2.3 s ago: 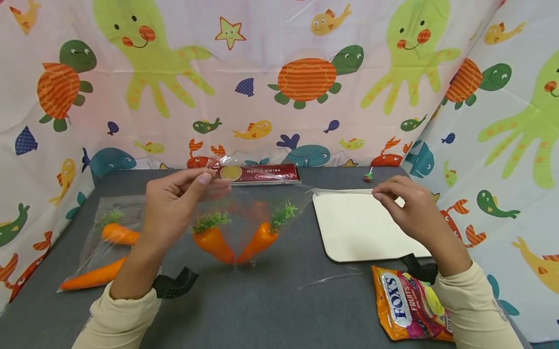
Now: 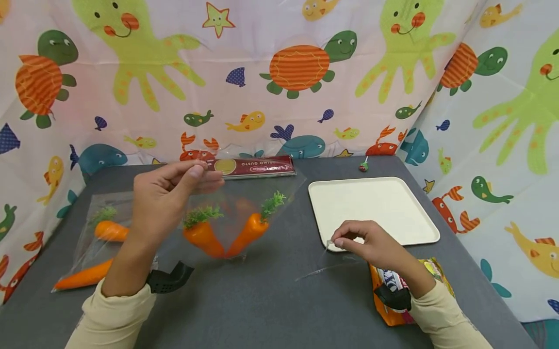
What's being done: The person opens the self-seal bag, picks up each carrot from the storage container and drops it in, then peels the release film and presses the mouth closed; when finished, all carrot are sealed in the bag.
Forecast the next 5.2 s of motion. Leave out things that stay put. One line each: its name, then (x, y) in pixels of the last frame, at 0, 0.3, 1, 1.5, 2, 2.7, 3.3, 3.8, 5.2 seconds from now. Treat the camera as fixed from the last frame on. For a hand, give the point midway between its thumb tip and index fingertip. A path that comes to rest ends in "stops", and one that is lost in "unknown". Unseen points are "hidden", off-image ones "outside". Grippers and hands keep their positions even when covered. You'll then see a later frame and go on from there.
clear self-seal bag with two carrots: (231, 216) (231, 216) (234, 215) (230, 218) (235, 220) (241, 221) (246, 221) (255, 218) (264, 231)
thin clear release film strip: (327, 251) (327, 253) (338, 275) (335, 278) stops
left hand: (212, 169) (211, 168) (215, 167) (211, 168) (218, 170) (229, 174) (218, 175) (211, 181) (218, 197)
right hand: (337, 242) (331, 254) (355, 281) (360, 258) (350, 231) (303, 201) (308, 195) (316, 189) (327, 194)

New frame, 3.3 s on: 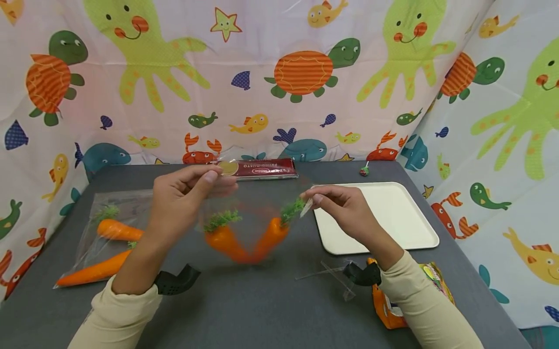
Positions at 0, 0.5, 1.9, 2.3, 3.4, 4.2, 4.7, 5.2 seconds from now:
clear self-seal bag with two carrots: (252, 221) (260, 218) (268, 231) (268, 232) (269, 231) (262, 231) stops
left hand: (225, 174) (218, 180) (224, 197) (223, 199) (226, 199) (236, 197) (242, 207) (250, 223)
right hand: (311, 197) (319, 191) (330, 196) (330, 199) (325, 191) (301, 198) (297, 194) (293, 183)

